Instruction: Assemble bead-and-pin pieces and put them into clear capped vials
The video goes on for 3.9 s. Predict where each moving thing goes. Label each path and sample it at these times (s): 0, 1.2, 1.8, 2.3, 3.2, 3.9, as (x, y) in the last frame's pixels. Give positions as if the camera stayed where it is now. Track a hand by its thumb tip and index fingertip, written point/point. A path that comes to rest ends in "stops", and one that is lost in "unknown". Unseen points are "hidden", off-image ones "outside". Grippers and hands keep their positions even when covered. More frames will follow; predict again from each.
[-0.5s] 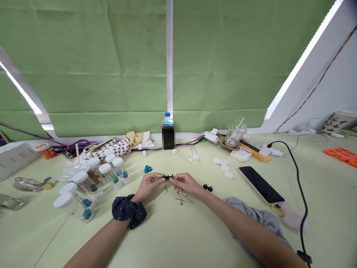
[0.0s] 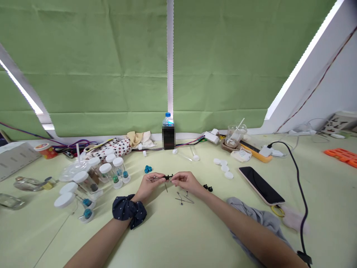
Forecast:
right hand: (173, 181)/(171, 181) (173, 180)/(173, 176) (174, 176)/(176, 187) (173, 179)/(175, 184) (173, 178)/(173, 184) (173, 181)/(172, 178)

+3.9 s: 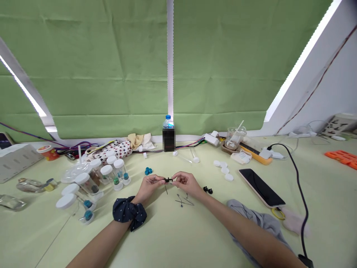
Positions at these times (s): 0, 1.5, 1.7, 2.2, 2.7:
right hand: (173, 183)/(172, 180) (174, 183)/(174, 190) (174, 183)/(174, 190) (175, 186)/(174, 181) (174, 184)/(174, 183)

